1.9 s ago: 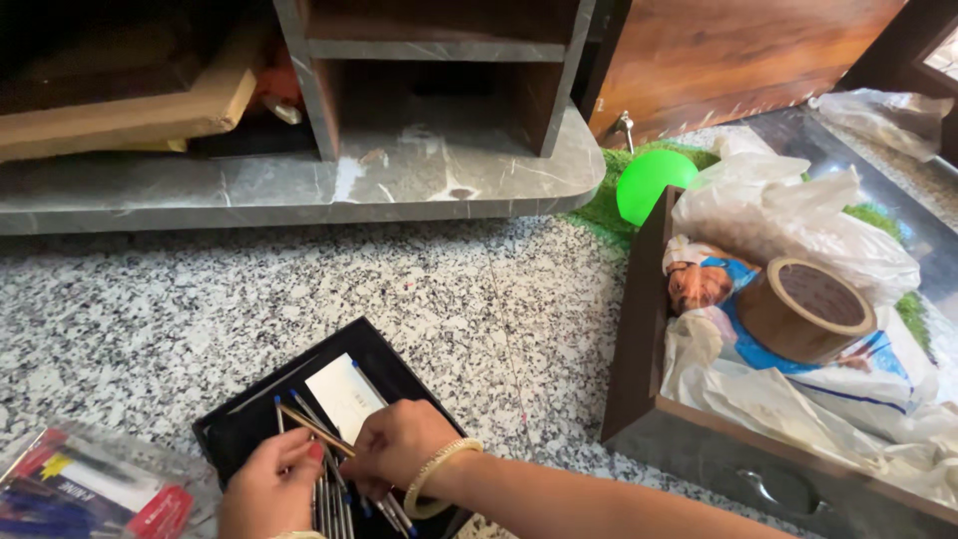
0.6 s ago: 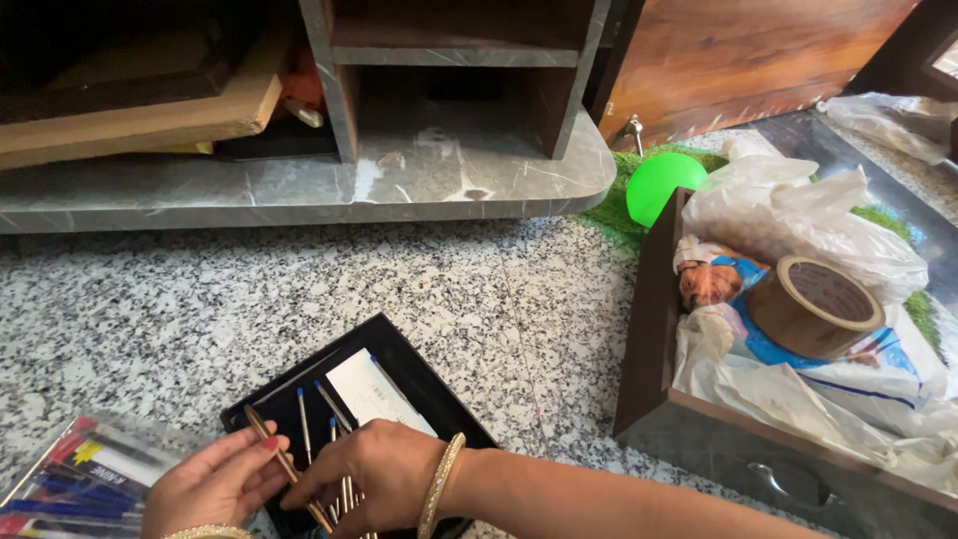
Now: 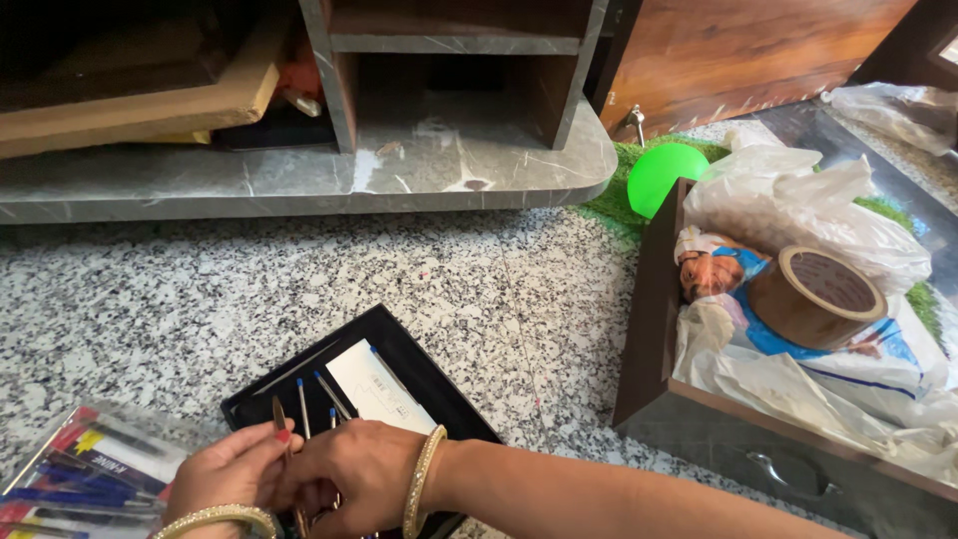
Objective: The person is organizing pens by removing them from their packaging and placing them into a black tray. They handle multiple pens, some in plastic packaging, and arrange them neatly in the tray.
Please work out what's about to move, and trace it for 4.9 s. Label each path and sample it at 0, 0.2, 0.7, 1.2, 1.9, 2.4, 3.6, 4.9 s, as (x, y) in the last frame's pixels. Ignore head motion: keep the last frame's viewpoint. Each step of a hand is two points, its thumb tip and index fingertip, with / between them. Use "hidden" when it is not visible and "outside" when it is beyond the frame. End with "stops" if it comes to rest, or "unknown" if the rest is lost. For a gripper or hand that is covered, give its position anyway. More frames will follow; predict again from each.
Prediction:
gold-brown pen: (287, 457) (286, 460) (259, 398) (245, 534) (162, 489) (108, 459) stops
clear plastic bag of red pen packs: (99, 479) (99, 479) (99, 479) (88, 491) (77, 509) (106, 494) stops
small bunch of silver pen refills: hidden hidden hidden hidden hidden hidden (313, 440) (328, 456)
left hand: (280, 436)/(287, 426) (285, 436)/(292, 429) (234, 411)/(239, 397) (146, 523)/(126, 510) (182, 508)/(153, 486) (357, 456)/(361, 426) (328, 441)/(305, 426) (308, 467)/(292, 431)
right hand: (318, 536)/(283, 511) (320, 537)/(294, 522) (303, 478)/(287, 459) outside/(287, 531) (327, 406)/(322, 405) (410, 456)/(426, 441) (380, 431)/(363, 398) (354, 493)/(352, 481)

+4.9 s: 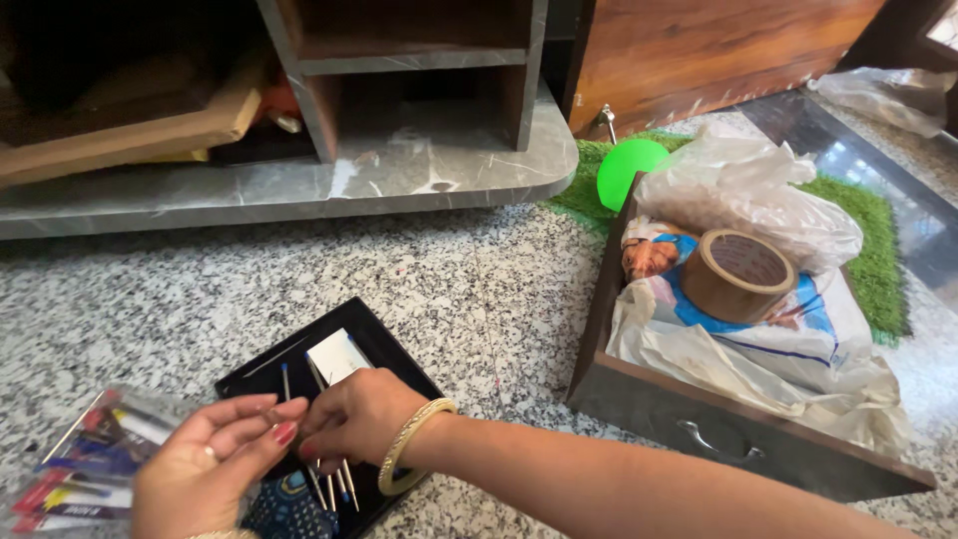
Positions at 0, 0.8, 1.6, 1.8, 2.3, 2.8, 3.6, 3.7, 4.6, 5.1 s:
clear plastic bag of red pen packs: (97, 464) (97, 464) (97, 464) (97, 464) (97, 464) (122, 457) (135, 450) (123, 451) (87, 462) (87, 462)
small bunch of silver pen refills: (292, 427) (275, 399) (284, 388) (291, 373) (219, 308) (267, 411) hidden hidden hidden hidden
left hand: (277, 436)/(266, 408) (271, 389)/(270, 382) (303, 390)/(292, 388) (309, 373)/(308, 369) (231, 307)/(224, 305) (213, 478)/(167, 449) (107, 438)/(95, 434) (124, 450)/(105, 436) (271, 490)/(273, 454) (263, 398)/(258, 398)
right hand: (308, 455)/(309, 447) (280, 433)/(294, 448) (272, 428)/(295, 434) (282, 418)/(306, 424) (246, 344)/(261, 353) (290, 403)/(310, 396) (161, 436)/(155, 425) (223, 397)/(220, 396) (295, 409)/(311, 398) (242, 425)/(246, 424)

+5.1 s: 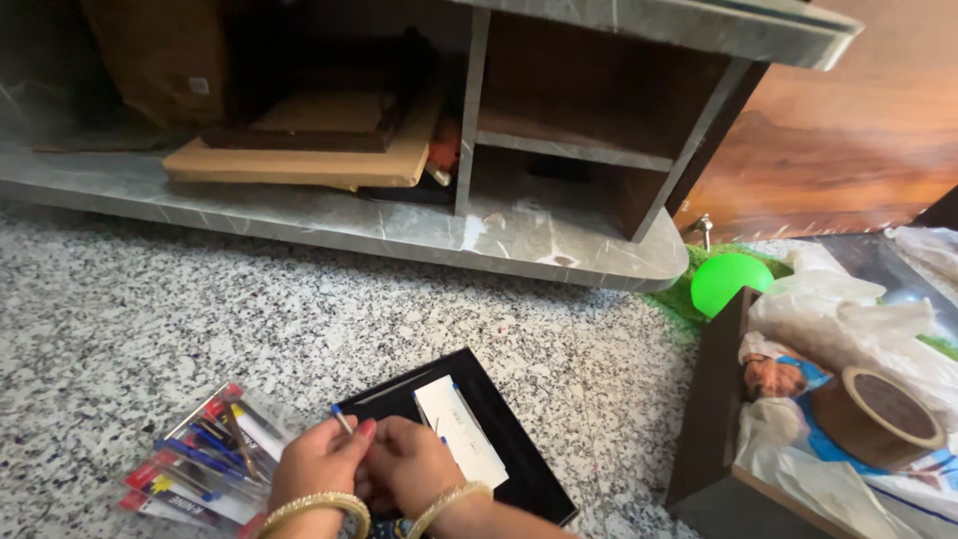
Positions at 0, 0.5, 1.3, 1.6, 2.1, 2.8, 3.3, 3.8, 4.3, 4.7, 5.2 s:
silver pen refill with blue cap: (347, 427) (320, 456) (322, 449) (336, 499) (323, 497) hidden hidden hidden hidden hidden hidden
left hand: (369, 426)/(357, 424) (292, 429)/(313, 426) (261, 460)/(230, 449) (268, 518)/(256, 478) (274, 507)/(270, 478) (233, 485)/(220, 471) (411, 498)/(422, 468) (385, 520)/(389, 502) (388, 523)/(383, 518) (387, 523)/(384, 514) (422, 429)/(413, 415)
right hand: (362, 452)/(358, 451) (328, 494)/(347, 479) (340, 475)/(350, 473) (366, 496)/(374, 495) (353, 495)/(359, 492) (343, 467)/(342, 453) (463, 483)/(484, 435) (455, 472)/(463, 465) (446, 474)/(468, 471) (451, 496)/(465, 473) (412, 412)/(422, 414)

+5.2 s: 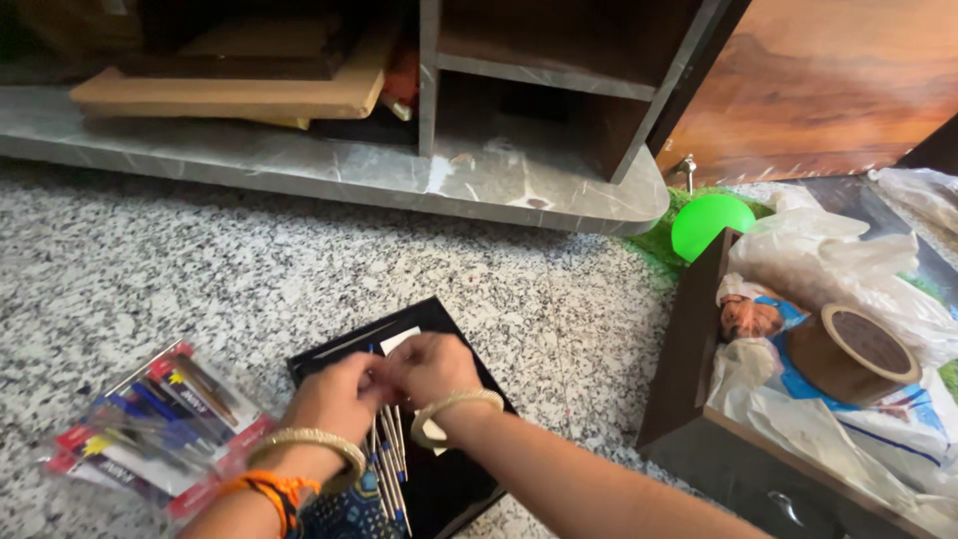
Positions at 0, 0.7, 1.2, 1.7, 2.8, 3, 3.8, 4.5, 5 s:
clear plastic bag of red pen packs: (162, 434) (155, 432) (142, 419) (172, 455) (154, 471) stops
silver pen refill with blue cap: (374, 374) (286, 453) (243, 440) hidden hidden hidden hidden hidden hidden
silver pen refill with blue cap: hidden hidden hidden hidden hidden hidden (362, 381) (348, 364) (397, 404)
left hand: (388, 386)/(379, 372) (247, 491)/(193, 434) (219, 447)/(201, 438) (262, 459)/(242, 441) (380, 488)/(379, 474) (387, 462)/(387, 442) (366, 382)/(378, 405) (378, 357)/(399, 390) (407, 405)/(398, 417)
right hand: (376, 370)/(387, 372) (332, 444)/(338, 439) (266, 429)/(277, 430) (345, 431)/(349, 418) (420, 461)/(436, 451) (425, 426)/(448, 427) (375, 390)/(384, 369) (381, 394)/(379, 403) (396, 396)/(402, 399)

